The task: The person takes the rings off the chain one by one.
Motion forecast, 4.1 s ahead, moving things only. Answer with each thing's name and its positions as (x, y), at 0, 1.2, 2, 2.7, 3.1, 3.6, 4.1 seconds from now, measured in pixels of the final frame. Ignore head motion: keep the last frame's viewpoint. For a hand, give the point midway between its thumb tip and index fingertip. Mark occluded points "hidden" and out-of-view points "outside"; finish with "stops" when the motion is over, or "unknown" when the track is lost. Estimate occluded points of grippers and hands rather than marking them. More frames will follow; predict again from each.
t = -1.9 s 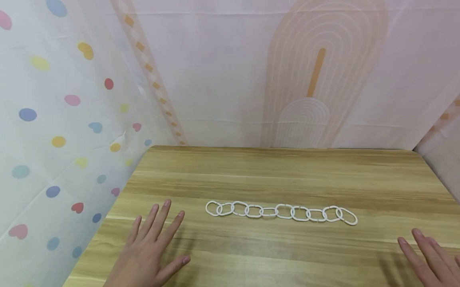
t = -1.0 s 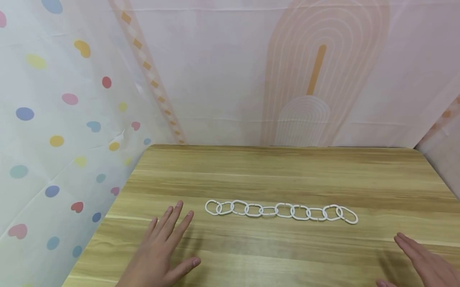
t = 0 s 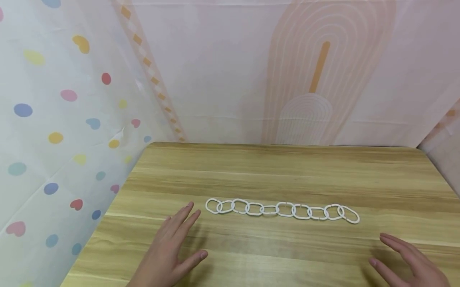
left hand: (194, 229) (197, 227) (196, 225) (202, 227) (210, 226) (218, 226) (223, 224)
right hand: (361, 244) (345, 231) (347, 211) (336, 206) (330, 204) (326, 205) (332, 211)

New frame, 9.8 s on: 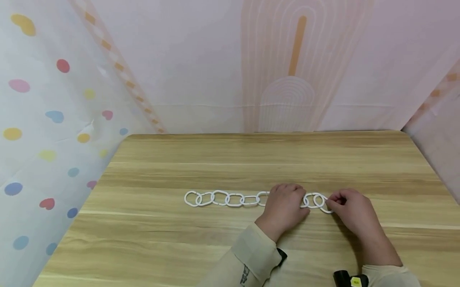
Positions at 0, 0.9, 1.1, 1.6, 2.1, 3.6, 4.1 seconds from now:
white plastic ring: (324, 203) (323, 201) (323, 201) (321, 200) (320, 197) (315, 191) (322, 189)
white plastic ring: (313, 201) (315, 207) (315, 208) (316, 209) (312, 201) (305, 197) (302, 194)
left hand: (295, 200) (297, 203) (296, 203) (295, 203) (294, 197) (292, 198) (288, 192)
right hand: (316, 202) (316, 199) (316, 198) (315, 196) (312, 192) (306, 187) (316, 184)

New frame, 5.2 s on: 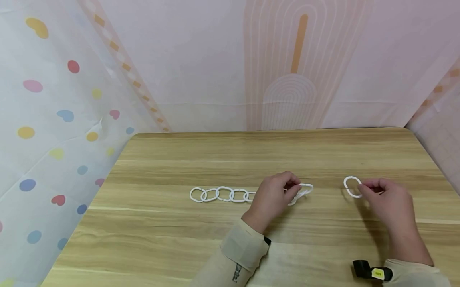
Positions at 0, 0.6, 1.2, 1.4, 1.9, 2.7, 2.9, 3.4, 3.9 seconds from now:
right hand: (348, 185) (350, 191) (351, 196) (350, 196) (346, 193) (304, 188) (299, 191) (300, 182) (304, 182)

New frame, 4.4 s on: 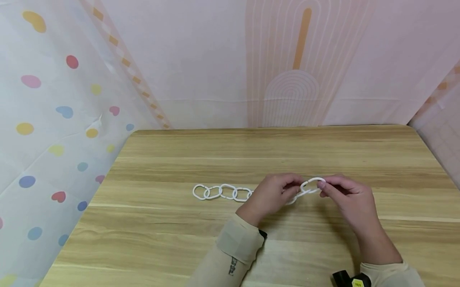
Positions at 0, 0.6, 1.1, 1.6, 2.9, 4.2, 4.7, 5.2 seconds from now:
white plastic ring chain: (250, 195) (250, 195) (245, 194) (242, 194) (239, 194) stops
left hand: (292, 186) (294, 192) (290, 186) (285, 181) (280, 178) (281, 178) (280, 178) (277, 177)
right hand: (307, 182) (306, 186) (303, 187) stops

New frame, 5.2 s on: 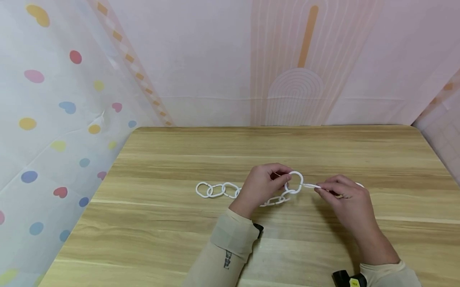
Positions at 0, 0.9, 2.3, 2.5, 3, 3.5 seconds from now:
white plastic ring: (313, 187) (319, 194) (356, 190) (360, 190) (371, 191) (375, 194)
right hand: (304, 188) (309, 184) (342, 180) (346, 181) (356, 182) (365, 184)

